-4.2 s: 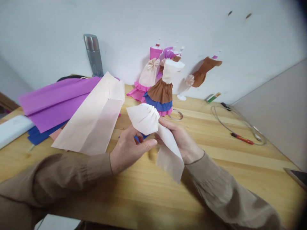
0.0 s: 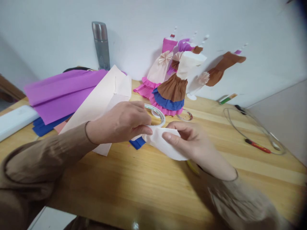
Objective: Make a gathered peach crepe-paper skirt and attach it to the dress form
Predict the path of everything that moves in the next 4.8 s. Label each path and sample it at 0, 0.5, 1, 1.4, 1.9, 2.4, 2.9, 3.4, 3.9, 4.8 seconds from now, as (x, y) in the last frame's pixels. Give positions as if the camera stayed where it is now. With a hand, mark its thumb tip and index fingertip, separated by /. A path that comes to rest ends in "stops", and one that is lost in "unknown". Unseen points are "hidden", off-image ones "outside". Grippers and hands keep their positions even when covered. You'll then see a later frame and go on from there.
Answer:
gathered peach crepe-paper strip: (159, 139) (160, 141) (162, 139) (164, 141) (167, 144) (168, 145) (166, 145) (164, 145) (164, 146) (162, 145)
white tape roll: (153, 116) (154, 121) (159, 121) (160, 123) (161, 120) (162, 120) (160, 121) (158, 123) (160, 123) (158, 126)
left hand: (159, 132)/(138, 133) (157, 133)/(143, 133) (162, 131)/(148, 132) (163, 132)/(150, 132) (164, 136)/(150, 135) (167, 138)/(150, 137) (164, 138)/(151, 140) (159, 137)/(148, 136) (160, 137)/(150, 138) (154, 137)/(147, 138)
right hand: (162, 133)/(168, 142) (163, 139)/(166, 146) (165, 137)/(163, 140) (164, 138)/(159, 138) (166, 133)/(166, 143) (166, 131)/(172, 147) (166, 132)/(172, 148) (166, 135)/(165, 141) (165, 136)/(167, 140) (167, 132)/(173, 137)

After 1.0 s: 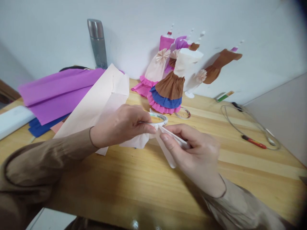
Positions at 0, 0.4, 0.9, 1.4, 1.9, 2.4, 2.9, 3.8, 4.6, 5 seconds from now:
gathered peach crepe-paper strip: (159, 137) (161, 138) (165, 141) (165, 142) (164, 143) (162, 143) (162, 144) (159, 143) (160, 141) (160, 140)
left hand: (159, 129)/(146, 130) (160, 130)/(148, 131) (162, 134)/(147, 133) (164, 135)/(148, 135) (162, 136)/(149, 138) (157, 135)/(145, 134) (158, 135)/(147, 136) (152, 135)/(145, 136) (155, 132)/(139, 134) (155, 128)/(139, 132)
right hand: (162, 135)/(161, 138) (162, 136)/(156, 136) (163, 131)/(164, 141) (163, 129)/(170, 145) (163, 130)/(170, 145) (163, 133)/(163, 139) (162, 134)/(164, 138) (165, 130)/(171, 135) (160, 132)/(160, 140) (161, 130)/(160, 138)

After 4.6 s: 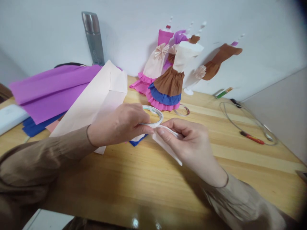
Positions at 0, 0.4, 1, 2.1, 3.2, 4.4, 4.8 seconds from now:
gathered peach crepe-paper strip: (159, 139) (159, 138) (160, 137) (144, 127) (148, 138) (153, 137) (155, 137)
left hand: (154, 129)/(137, 132) (153, 126)/(137, 130) (153, 129)/(139, 133) (151, 111)/(141, 123) (143, 130)/(135, 132) (154, 134)/(137, 133) (153, 133)/(137, 133)
right hand: (158, 129)/(159, 137) (160, 128)/(159, 135) (159, 127)/(164, 134) (164, 137)/(156, 138) (163, 122)/(157, 108) (162, 130)/(163, 137) (161, 129)/(162, 136)

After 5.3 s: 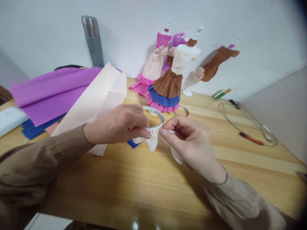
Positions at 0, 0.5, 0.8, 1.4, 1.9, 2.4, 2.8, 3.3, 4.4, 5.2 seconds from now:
gathered peach crepe-paper strip: (153, 139) (152, 140) (152, 141) (148, 141) (158, 133) (156, 139) (156, 140) (155, 140) (151, 146) (146, 140)
white tape roll: (151, 118) (150, 119) (151, 123) (153, 121) (148, 113) (154, 116) (155, 117) (155, 117) (149, 132) hidden
left hand: (152, 135)/(138, 137) (154, 138)/(145, 140) (148, 141)/(146, 138) (155, 129)/(145, 132) (157, 132)/(142, 134) (160, 136)/(147, 134) (161, 136)/(148, 134) (159, 136)/(149, 136) (157, 125)/(138, 139) (154, 122)/(140, 134)
right hand: (161, 130)/(166, 135) (160, 131)/(161, 128) (158, 132)/(157, 135) (156, 134)/(154, 121) (161, 136)/(161, 113) (165, 132)/(167, 138) (164, 136)/(163, 142) (162, 133)/(165, 140) (153, 133)/(157, 134) (163, 149)/(153, 147)

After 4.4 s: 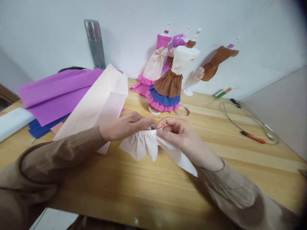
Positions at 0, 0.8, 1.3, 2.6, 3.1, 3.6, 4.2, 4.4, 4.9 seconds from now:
gathered peach crepe-paper strip: (153, 143) (148, 138) (144, 140) (160, 142) (160, 148) (161, 149) stops
white tape roll: (151, 130) hidden hidden (152, 117) (155, 120) (156, 121) stops
left hand: (159, 123)/(140, 137) (155, 120)/(142, 131) (159, 127)/(137, 131) (159, 133)/(142, 134) (162, 139)/(144, 136) (164, 139)/(146, 137) stops
right hand: (155, 131)/(159, 132) (164, 145)/(155, 143) (165, 140)/(160, 144) (170, 123)/(173, 126) (167, 147)/(171, 136) (171, 135)/(171, 141) (167, 137)/(167, 144) (167, 134)/(173, 143) (166, 133)/(175, 144)

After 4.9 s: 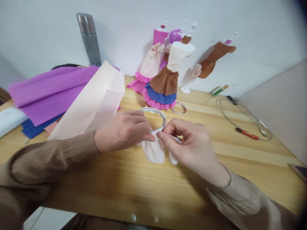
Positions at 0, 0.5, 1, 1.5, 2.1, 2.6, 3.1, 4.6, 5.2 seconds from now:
gathered peach crepe-paper strip: (155, 149) (157, 144) (149, 138) (156, 139) (153, 146) (154, 144) (154, 147) (158, 154) (157, 142)
white tape roll: (153, 120) (152, 122) (151, 119) (150, 116) (151, 117) (152, 119) (150, 121) (154, 135) (155, 124)
left hand: (157, 140)/(141, 138) (153, 131)/(144, 133) (151, 122)/(137, 129) (150, 130)/(141, 131) (154, 135)/(140, 133) (154, 136)/(142, 134) (158, 140)/(141, 138) (157, 134)/(143, 144) (150, 131)/(143, 140)
right hand: (160, 132)/(169, 143) (162, 128)/(170, 135) (160, 146)/(154, 123) (180, 125)/(181, 100) (161, 136)/(162, 143) (162, 131)/(168, 140) (162, 130)/(168, 141) (156, 137)/(160, 138) (158, 133)/(157, 128)

